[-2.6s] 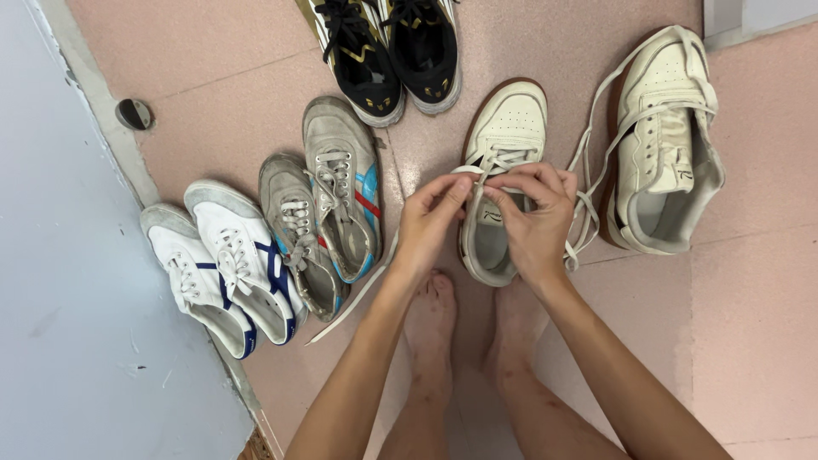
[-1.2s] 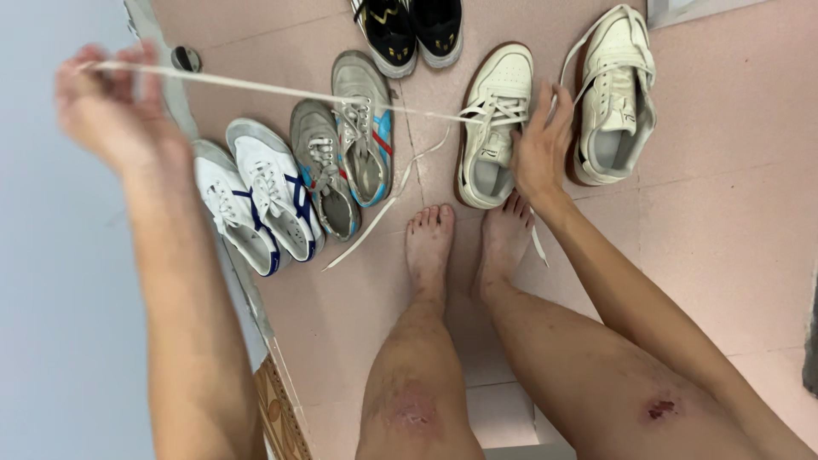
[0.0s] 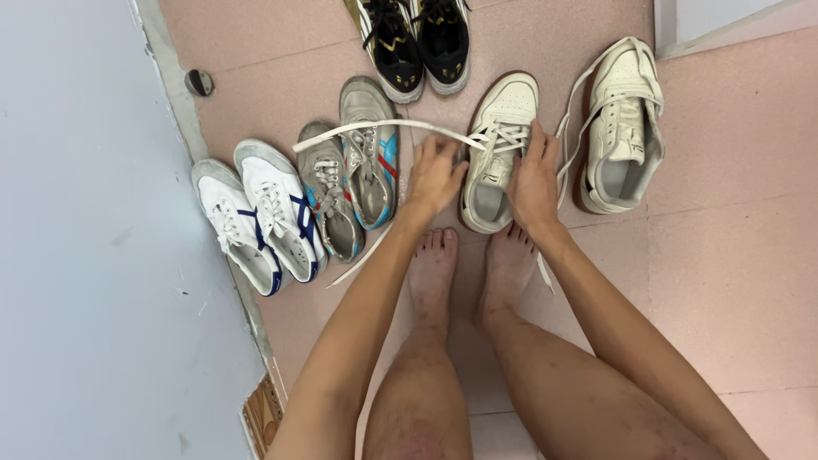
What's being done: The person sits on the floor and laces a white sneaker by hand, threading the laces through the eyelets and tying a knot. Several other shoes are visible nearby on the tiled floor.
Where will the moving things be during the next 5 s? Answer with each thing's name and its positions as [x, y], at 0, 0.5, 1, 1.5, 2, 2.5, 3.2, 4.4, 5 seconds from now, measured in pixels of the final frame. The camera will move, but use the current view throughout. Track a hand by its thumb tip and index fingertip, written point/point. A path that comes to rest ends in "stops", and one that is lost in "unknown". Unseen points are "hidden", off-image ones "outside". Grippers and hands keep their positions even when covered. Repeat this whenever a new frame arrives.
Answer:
cream sneaker with black stripe: [498, 151] [499, 150] [496, 147] [496, 147] [496, 147] [505, 134] stops
white shoelace: [468, 139] [457, 139] [464, 126] [485, 136] [499, 131] [514, 106] [493, 150] [517, 160] [520, 171]
left hand: [463, 162]/[452, 143] [403, 160]/[400, 160] [459, 140]/[449, 114] [404, 151]/[402, 131] outside/[535, 50] [516, 62]/[534, 80] [512, 156]/[508, 151] [493, 167]/[492, 136] [487, 177]/[462, 126]
right hand: [515, 157]/[536, 117] [515, 163]/[537, 112] [488, 130]/[486, 130] outside/[503, 31] [679, 23]/[678, 17] [514, 162]/[528, 145] [532, 173]/[533, 159] [590, 177]/[589, 169] [494, 243]/[510, 230]

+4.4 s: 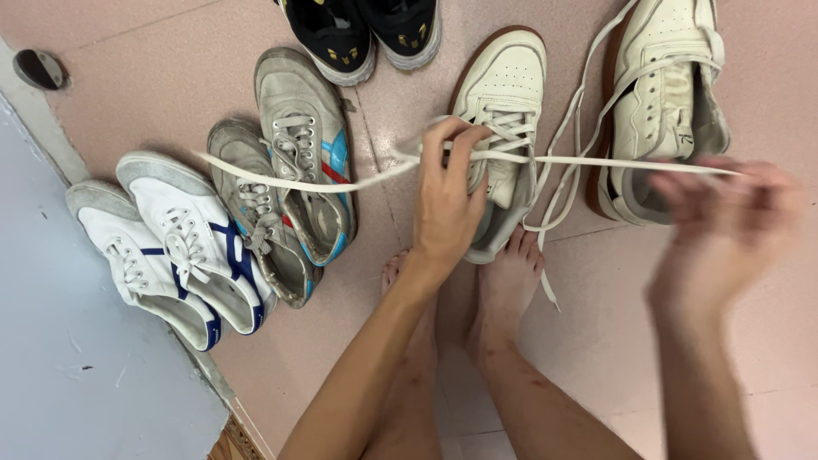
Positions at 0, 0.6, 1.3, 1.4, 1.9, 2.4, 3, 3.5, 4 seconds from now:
cream sneaker with black stripe: [500, 138] [505, 139] [535, 146] [535, 147] [530, 124] [506, 118] stops
white shoelace: [521, 156] [523, 154] [547, 153] [548, 152] [535, 133] [493, 134] [480, 139] [485, 138] [442, 157]
left hand: [491, 170]/[489, 132] [485, 193]/[447, 126] [375, 175]/[362, 165] [420, 179]/[396, 133] [478, 166]/[464, 145] [464, 173]/[460, 158] [449, 171]/[448, 152] [457, 153]/[458, 150] [199, 273]/[211, 265]
right hand: [623, 181]/[620, 168] [493, 244]/[511, 227] [501, 253]/[504, 243] [501, 252]/[505, 241] [571, 211]/[566, 186] [491, 163]/[500, 155] [472, 175]/[482, 168] [478, 168]/[496, 149] [512, 160]/[604, 118]

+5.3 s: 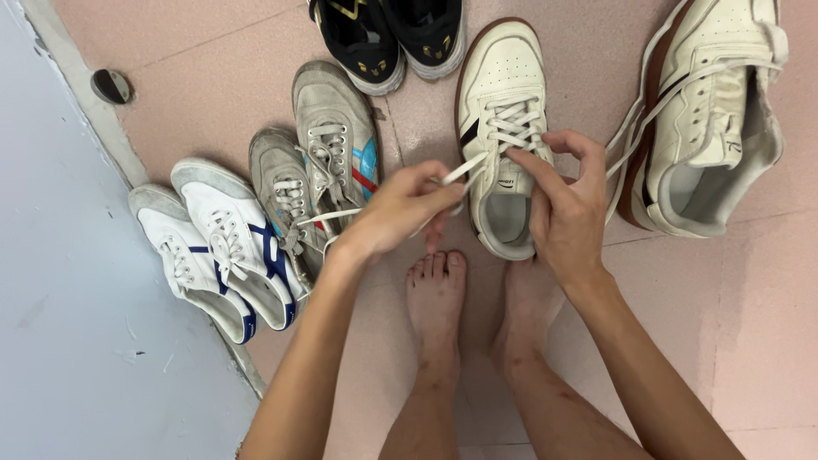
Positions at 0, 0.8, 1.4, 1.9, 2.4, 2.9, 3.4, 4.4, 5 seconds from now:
cream sneaker with black stripe: [502, 138] [506, 141] [502, 128] [502, 131] [526, 131] stops
white shoelace: [481, 158] [452, 178] [477, 153] [480, 154] [523, 157] [528, 156] [544, 147] [519, 150] [518, 153]
left hand: [459, 184]/[456, 196] [260, 284]/[280, 274] [532, 161]/[533, 153] [537, 167]/[535, 155] [513, 181]/[499, 144] [498, 185]/[465, 138] [495, 184]/[464, 147] [490, 172]/[488, 158] [493, 175]/[489, 159]
right hand: [540, 175]/[513, 150] [545, 180]/[552, 163] [552, 173]/[557, 153] [555, 173]/[557, 152] [647, 168]/[640, 160] [592, 161]/[589, 160] [527, 258]/[533, 247] [517, 181]/[527, 167] [511, 180]/[515, 172]

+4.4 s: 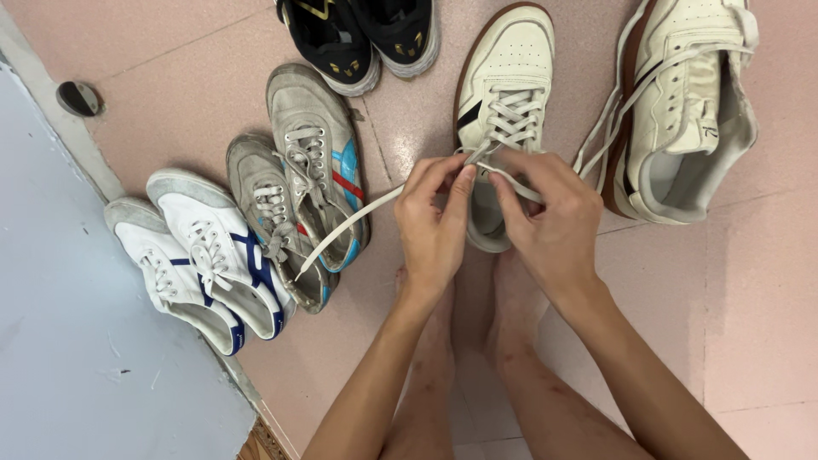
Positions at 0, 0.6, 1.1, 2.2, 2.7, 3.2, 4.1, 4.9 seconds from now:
cream sneaker with black stripe: [506, 124] [504, 124] [501, 128] [481, 133] [480, 131] [479, 134] [479, 135] [479, 124]
white shoelace: [496, 146] [495, 148] [486, 154] [462, 170] [457, 168] [458, 168] [448, 175] [487, 164]
left hand: [469, 169]/[466, 155] [471, 172]/[467, 156] [435, 167]/[439, 165] [378, 196]/[382, 150] [381, 179]/[384, 187] [416, 165]/[410, 189] [332, 200]/[319, 214] [485, 207]/[505, 159]
right hand: [496, 176]/[504, 162] [490, 176]/[493, 167] [504, 190]/[534, 138] [522, 181]/[527, 150] [519, 180]/[527, 148] [520, 181]/[527, 148] [521, 184]/[528, 149] [527, 176]/[531, 163]

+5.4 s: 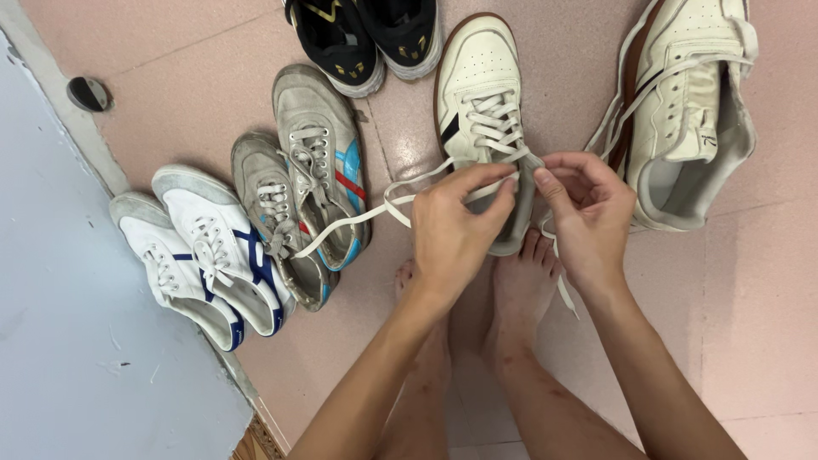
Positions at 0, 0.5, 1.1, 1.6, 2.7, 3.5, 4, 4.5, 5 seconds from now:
cream sneaker with black stripe: [484, 130] [484, 132] [482, 129] [480, 128] [511, 147] [521, 151] stops
white shoelace: [479, 166] [478, 167] [478, 153] [474, 152] [528, 172] [520, 172] [523, 181] [601, 109] [612, 107]
left hand: [510, 186]/[509, 166] [504, 186]/[504, 169] [511, 187]/[507, 163] [522, 175]/[516, 161] [488, 200]/[459, 152] [312, 158]/[339, 168] [304, 127]/[309, 123] [623, 118]/[647, 132] [607, 110]/[604, 157]
right hand: [539, 174]/[542, 165] [539, 173]/[540, 156] [536, 175]/[538, 157] [537, 177]/[539, 160] [516, 256]/[525, 242] [774, 216]/[722, 206] outside/[796, 227] [655, 142]/[628, 90] [611, 148]/[608, 129]

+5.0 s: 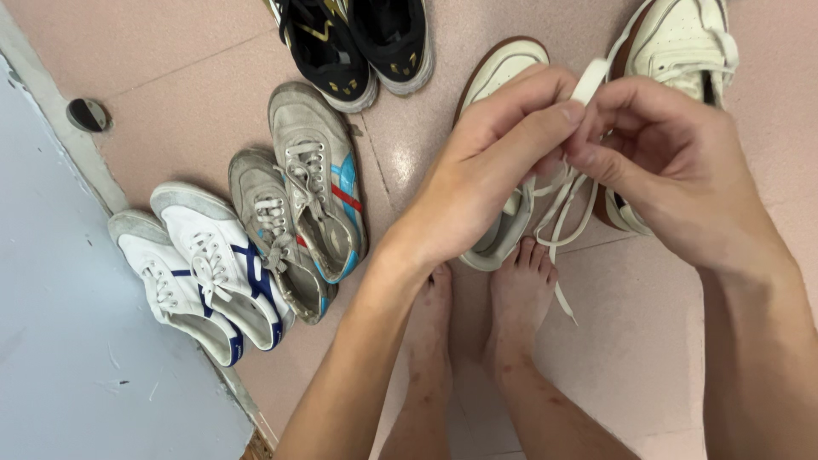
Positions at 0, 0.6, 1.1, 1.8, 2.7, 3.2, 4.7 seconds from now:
white shoelace: [578, 109] [577, 118] [569, 117] [504, 168] [509, 172] [505, 168] [511, 155]
left hand: [568, 110]/[571, 152] [579, 125]/[598, 118] [521, 133]/[543, 124] [476, 207]/[460, 176] [456, 175]/[460, 195] [427, 181]/[440, 202] [502, 161]/[488, 144]
right hand: [581, 146]/[578, 129] [554, 124]/[569, 102] [611, 124]/[620, 87] [550, 176]/[540, 159] [578, 177]/[568, 193] [572, 172]/[561, 191] [532, 163]/[528, 146]

